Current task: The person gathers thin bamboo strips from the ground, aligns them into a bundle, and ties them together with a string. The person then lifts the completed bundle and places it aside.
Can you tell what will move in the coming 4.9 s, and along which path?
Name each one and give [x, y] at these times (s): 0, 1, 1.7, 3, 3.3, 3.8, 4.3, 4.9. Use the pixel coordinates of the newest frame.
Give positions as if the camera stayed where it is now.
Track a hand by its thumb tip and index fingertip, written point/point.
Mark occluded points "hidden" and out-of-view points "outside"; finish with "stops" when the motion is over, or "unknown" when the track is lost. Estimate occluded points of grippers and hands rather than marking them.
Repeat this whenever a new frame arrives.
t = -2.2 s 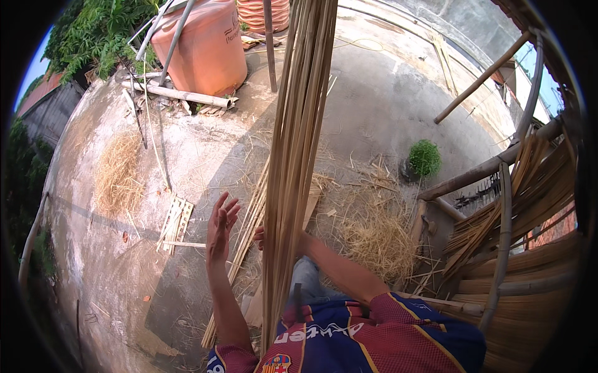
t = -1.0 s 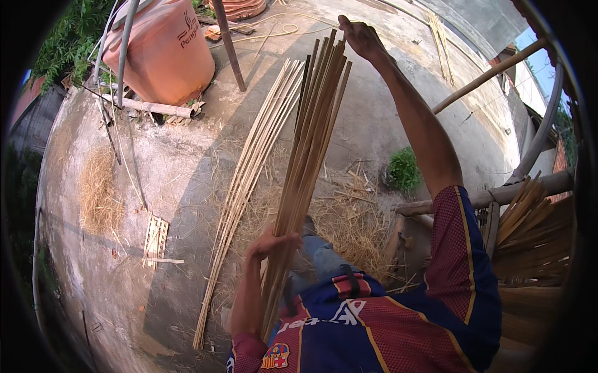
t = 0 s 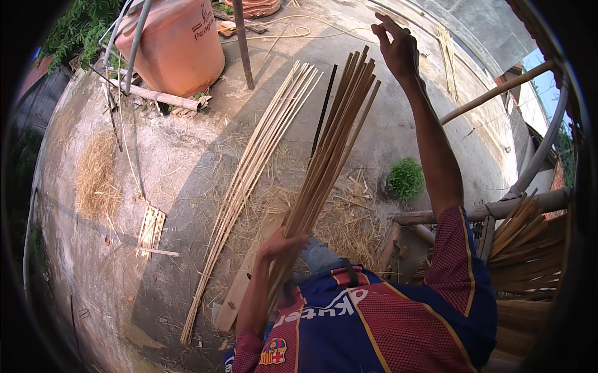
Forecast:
bundle of brown bamboo strips: [317, 185] [321, 186] [309, 212] [278, 238] [277, 244] [288, 224] stops
single thin bamboo strip: hidden hidden hidden [273, 212] [239, 204] hidden hidden hidden
left hand: [306, 238]/[306, 237] [309, 236]/[304, 221] [314, 235]/[309, 229] [235, 287]/[253, 300] [230, 297]/[244, 308] [254, 298]/[253, 298] [260, 294]/[269, 295] [276, 297]/[273, 293]
right hand: [376, 31]/[373, 28] [341, 108]/[332, 109] [340, 122]/[321, 118] [258, 255]/[252, 254] [271, 239]/[263, 239] [269, 241]/[263, 242] [266, 230]/[263, 233] [290, 216]/[293, 207]

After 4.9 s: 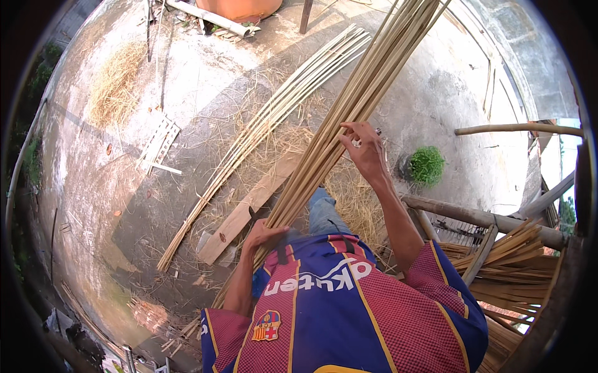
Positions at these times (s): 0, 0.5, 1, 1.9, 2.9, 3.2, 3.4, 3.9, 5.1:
bundle of brown bamboo strips: [327, 149] [327, 144] [328, 143] [326, 142] [319, 105] [323, 97] [342, 97] [329, 86] [333, 139]
left hand: [287, 230]/[282, 227] [287, 228]/[282, 226] [287, 228]/[282, 225] [287, 227]/[281, 228] [284, 205]/[276, 204] [281, 203]/[271, 202] [291, 207]/[281, 206] [288, 192]/[280, 194] [274, 204]/[278, 209]
right hand: [341, 140]/[345, 133] [307, 179]/[309, 175] [318, 136]/[324, 139] [362, 124]/[365, 129] [356, 134]/[356, 133] [392, 44]/[395, 47] [392, 42]/[393, 51] [346, 134]/[341, 133] [295, 169]/[294, 170]

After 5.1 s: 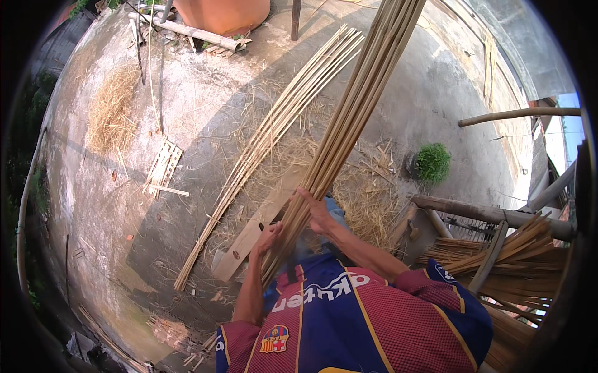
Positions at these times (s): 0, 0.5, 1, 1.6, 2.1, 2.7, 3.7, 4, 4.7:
bundle of brown bamboo strips: [335, 154] [333, 153] [333, 158] [332, 164] [329, 171] [330, 171] [322, 182] [322, 185] [318, 187]
left hand: [282, 225]/[287, 228] [306, 231]/[301, 230] stops
right hand: [299, 191]/[298, 191] [325, 191]/[329, 190] [305, 144]/[311, 146] [316, 166]/[320, 163] [299, 183]/[303, 180] [311, 169]/[315, 165] [300, 210]/[304, 208] [286, 223]/[288, 219] [307, 217]/[307, 213]

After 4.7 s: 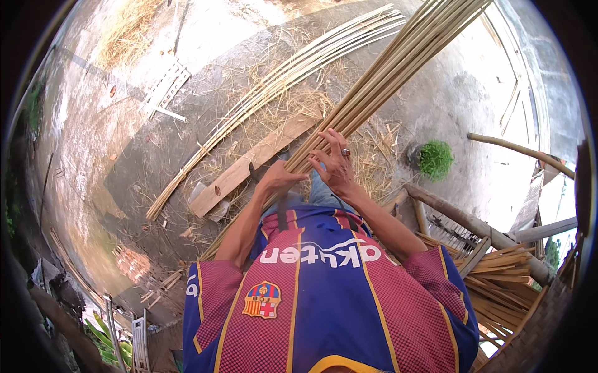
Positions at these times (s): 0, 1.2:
bundle of brown bamboo strips: [332, 133] [369, 70]
left hand: [306, 178]/[298, 175] [390, 83]/[370, 85]
right hand: [314, 158]/[316, 154] [316, 108]/[308, 109]

